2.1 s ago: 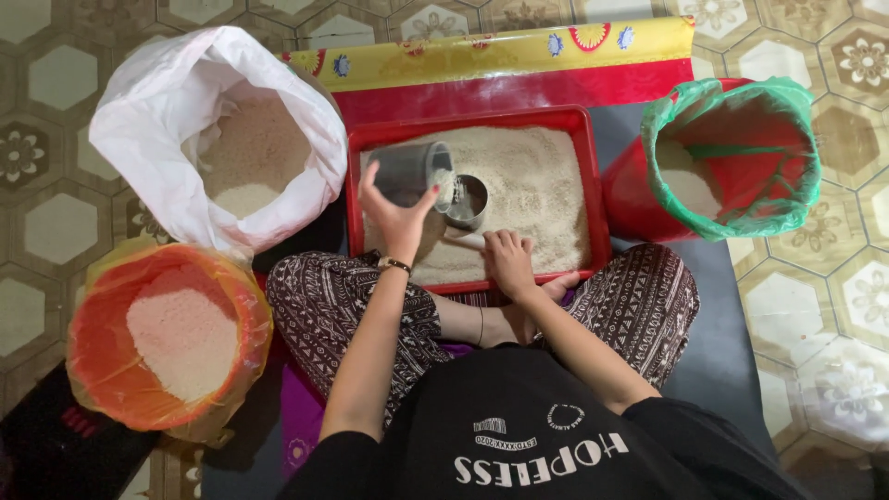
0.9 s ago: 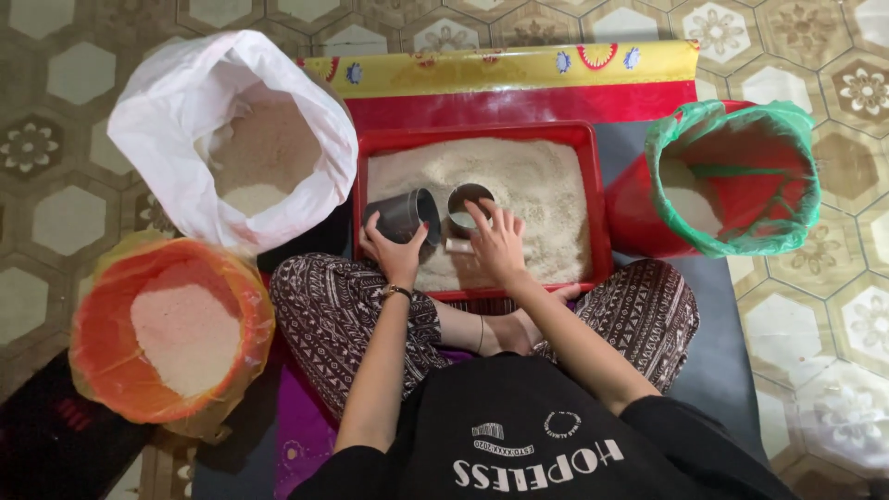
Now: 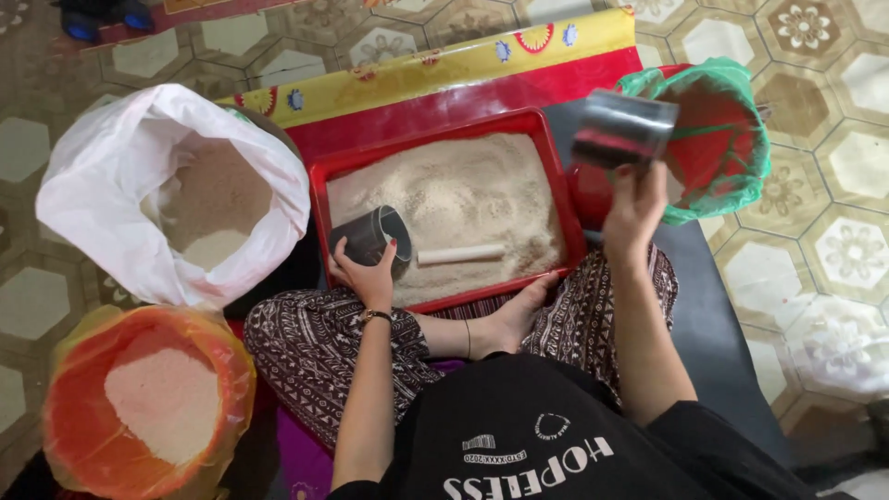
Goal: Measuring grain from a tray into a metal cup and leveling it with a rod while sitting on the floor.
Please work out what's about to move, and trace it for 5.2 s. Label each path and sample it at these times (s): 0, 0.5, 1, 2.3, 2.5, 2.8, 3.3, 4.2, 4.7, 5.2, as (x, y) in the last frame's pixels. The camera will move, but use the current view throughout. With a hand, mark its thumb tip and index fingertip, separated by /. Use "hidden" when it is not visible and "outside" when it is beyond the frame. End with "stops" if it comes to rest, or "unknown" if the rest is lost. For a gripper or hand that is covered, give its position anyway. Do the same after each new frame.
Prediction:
large gray metal scoop cup: (371, 237) (369, 235) (404, 211) (404, 193) (389, 196) (366, 218) (367, 233) (366, 237) (368, 238) (370, 198)
shiny metal measuring cup: (624, 131) (663, 106) (471, 216) (436, 219) (436, 219) (436, 219) (436, 219) (492, 172) (663, 119) (509, 185)
white leveling rod: (461, 254) (461, 254) (461, 254) (460, 253) (460, 253) (462, 249) (445, 196) (454, 253) stops
left hand: (396, 241)/(346, 236) (395, 235)/(346, 229) (432, 223)/(388, 197) (434, 226)/(393, 183) (425, 218)/(372, 186) (388, 222)/(327, 218) (398, 238)/(342, 227) (398, 241)/(343, 231) (396, 239)/(341, 230) (407, 215)/(360, 185)
right hand: (624, 169)/(624, 165) (698, 142)/(671, 134) (480, 215)/(478, 221) (458, 265)/(454, 244) (461, 264)/(455, 243) (460, 260)/(459, 240) (452, 204)/(443, 187) (508, 203)/(502, 195) (698, 148)/(672, 158) (516, 195)/(514, 196)

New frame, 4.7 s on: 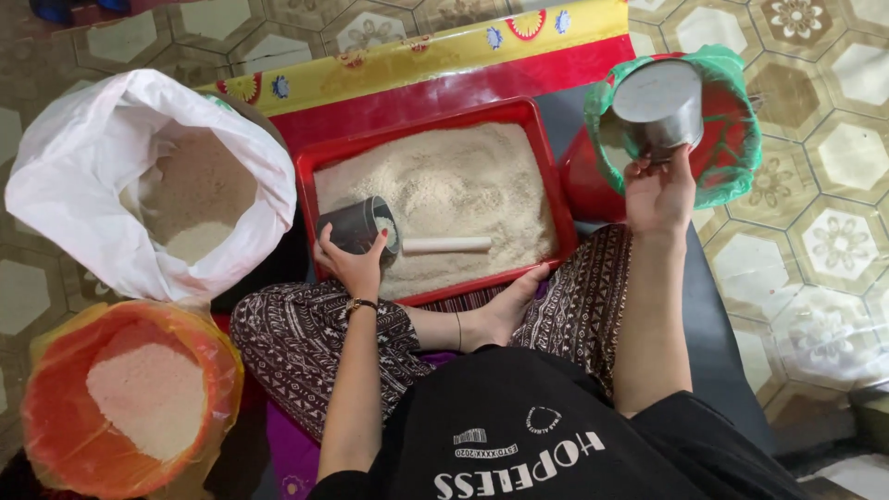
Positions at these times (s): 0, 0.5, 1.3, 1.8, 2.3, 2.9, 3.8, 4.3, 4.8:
large gray metal scoop cup: (358, 231) (359, 189) (362, 226) (361, 199) (381, 185) (353, 209) (354, 231) stops
shiny metal measuring cup: (658, 108) (502, 176) (440, 209) (428, 206) (428, 206) (428, 206) (429, 205) (486, 175) (661, 108)
white leveling rod: (447, 244) (447, 244) (447, 244) (447, 244) (450, 248) (453, 201) (457, 245) stops
left hand: (387, 232)/(331, 223) (398, 208)/(349, 177) (365, 229)/(318, 235) (392, 204)/(326, 192) (416, 213)/(369, 174) (387, 219)/(321, 207) (386, 233)/(330, 225) stops
right hand: (694, 139)/(668, 148) (509, 186)/(507, 188) (440, 247)/(440, 230) (440, 250)/(438, 230) (454, 258)/(449, 239) (467, 212)/(467, 197) (440, 237)/(436, 210) (492, 209)/(491, 203) (694, 139)/(665, 140)

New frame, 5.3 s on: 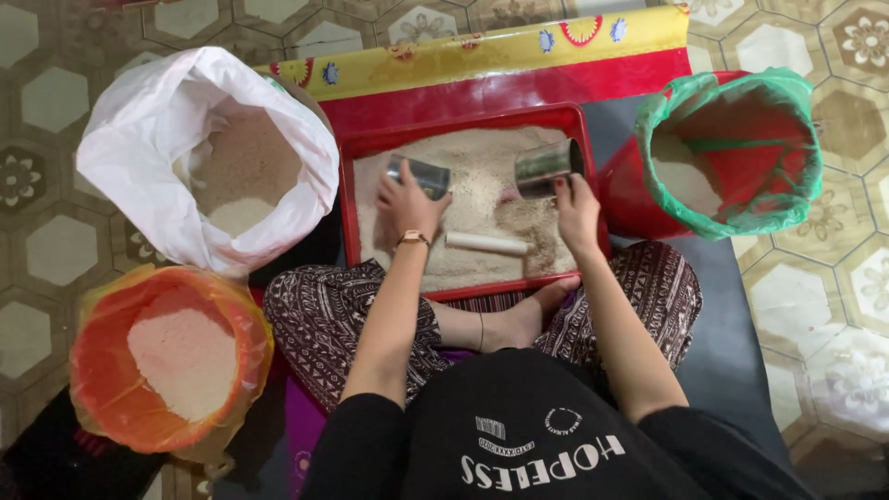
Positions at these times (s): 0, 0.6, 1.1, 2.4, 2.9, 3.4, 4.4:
large gray metal scoop cup: (418, 179) (440, 191) (394, 214) (391, 190) (386, 222) stops
shiny metal measuring cup: (547, 167) (510, 198) (458, 208) (457, 206) (457, 206) (458, 202) (728, 111)
white leveling rod: (486, 244) (486, 244) (486, 244) (487, 236) (466, 180) (481, 239) (481, 239)
left hand: (451, 198)/(404, 162) (465, 209)/(422, 174) (393, 217)/(348, 221) (424, 198)/(359, 174) (416, 226)/(357, 210) stops
right hand: (561, 178)/(558, 184) (527, 198)/(523, 199) (459, 228)/(460, 228) (485, 243)/(482, 224) (464, 188)/(458, 174) (475, 239)/(462, 215) (748, 153)/(724, 148)

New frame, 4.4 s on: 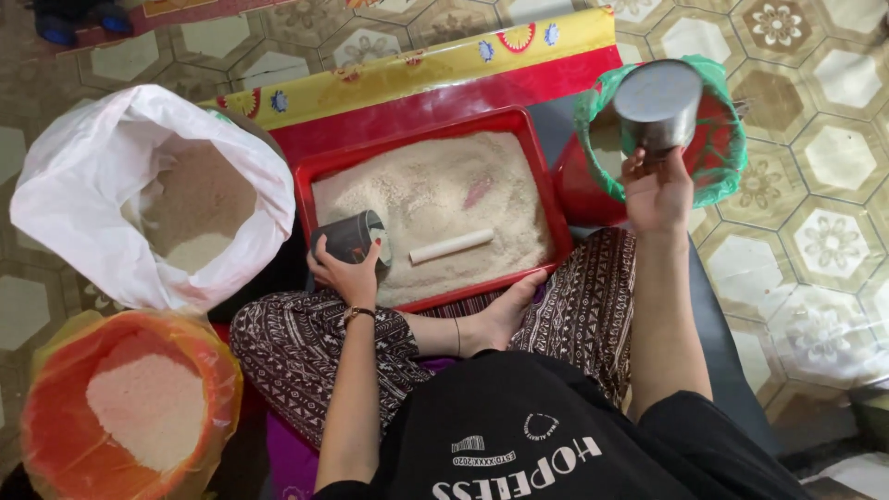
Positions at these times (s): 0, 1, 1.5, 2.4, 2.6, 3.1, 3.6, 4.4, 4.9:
large gray metal scoop cup: (349, 239) (384, 218) (358, 229) (370, 199) (358, 207) (353, 245) (349, 242) (348, 242) (349, 234)
shiny metal measuring cup: (657, 107) (451, 207) (422, 220) (421, 219) (421, 219) (421, 219) (421, 219) (544, 130) (636, 111)
white leveling rod: (451, 246) (451, 246) (451, 246) (445, 254) (449, 246) (427, 192) (447, 254) stops
left hand: (379, 245)/(324, 234) (407, 225)/(353, 210) (360, 233)/(310, 242) (406, 223)/(352, 183) (397, 223)/(338, 194) (389, 251)/(330, 235) (385, 248)/(328, 237) (383, 248)/(325, 237) (385, 235)/(329, 225)
right hand: (681, 143)/(660, 141) (472, 205)/(466, 209) (428, 242)/(427, 235) (449, 263)/(447, 247) (454, 257)/(451, 238) (433, 200)/(429, 188) (450, 256)/(443, 243) (555, 160)/(551, 156) (659, 150)/(641, 145)

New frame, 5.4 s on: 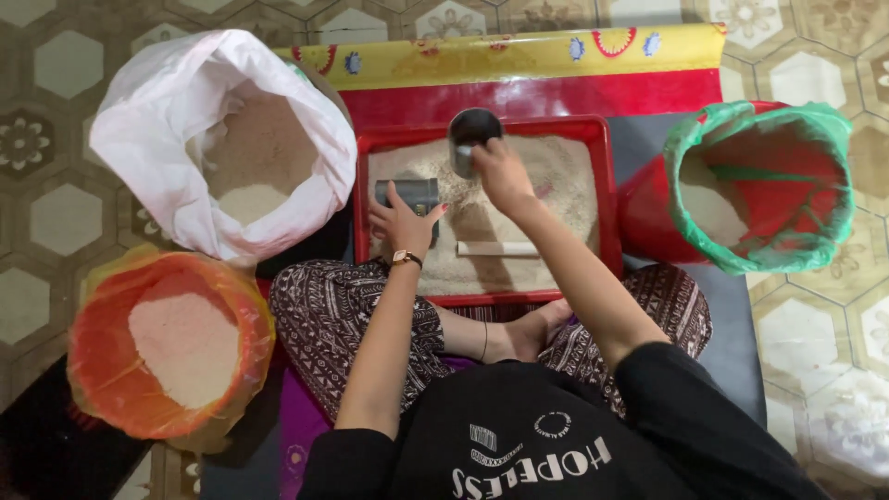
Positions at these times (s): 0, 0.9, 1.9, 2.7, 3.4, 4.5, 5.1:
large gray metal scoop cup: (407, 199) (443, 200) (424, 191) (405, 221) (405, 219) (404, 212) (405, 207)
shiny metal measuring cup: (475, 142) (509, 209) (481, 212) (481, 212) (483, 208) (614, 153) (487, 197)
white leveling rod: (499, 249) (499, 249) (499, 249) (500, 189) (488, 242) stops
left hand: (444, 208)/(391, 184) (473, 215)/(427, 182) (461, 209)/(403, 173) (439, 234)/(386, 210) (439, 232)/(387, 211) (437, 228)/(387, 204) (424, 212)/(372, 197)
right hand: (482, 166)/(477, 158) (525, 205)/(521, 211) (505, 247)/(507, 227) (496, 198)/(499, 187) (483, 240)/(483, 218) (652, 180)/(633, 184) (501, 206)/(500, 212)

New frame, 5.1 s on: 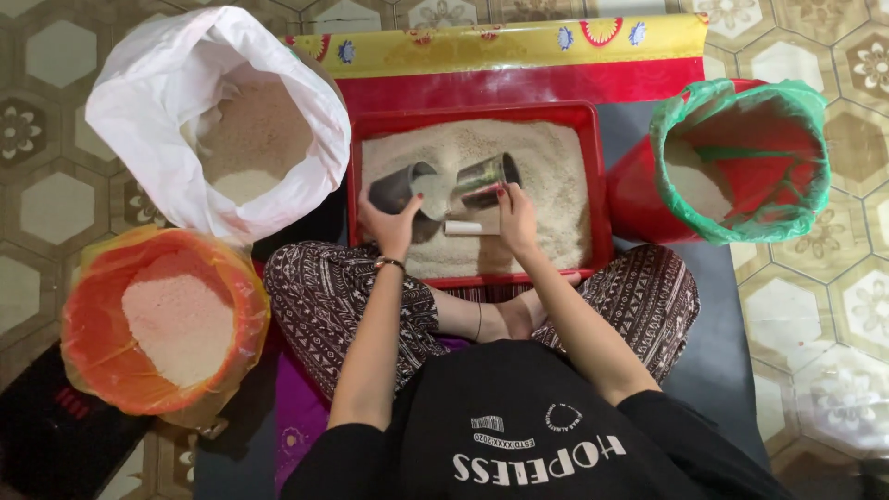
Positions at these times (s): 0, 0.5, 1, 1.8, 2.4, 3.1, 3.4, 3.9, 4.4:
large gray metal scoop cup: (404, 190) (416, 174) (430, 162) (402, 202) (430, 157) (462, 138) (446, 149) (422, 176) (405, 170)
shiny metal measuring cup: (486, 181) (484, 192) (484, 192) (484, 192) (494, 193) (719, 125) (778, 133) (496, 184) (476, 187)
white leveling rod: (483, 228) (483, 228) (491, 230) (495, 181) (503, 224) stops
left hand: (423, 195)/(370, 179) (448, 190)/(386, 157) (462, 183)/(409, 141) (436, 217)/(388, 185) (451, 197)/(435, 145) (470, 186)/(479, 151) (465, 193)/(479, 165) (450, 192)/(404, 154) (439, 186)/(375, 161)
right hand: (500, 191)/(498, 197) (477, 226)/(485, 208) (489, 238)/(492, 223) (503, 190)/(504, 183) (491, 218)/(495, 193) (732, 181)/(723, 177) (784, 174)/(770, 174) (519, 187)/(515, 189) (479, 208)/(476, 206)

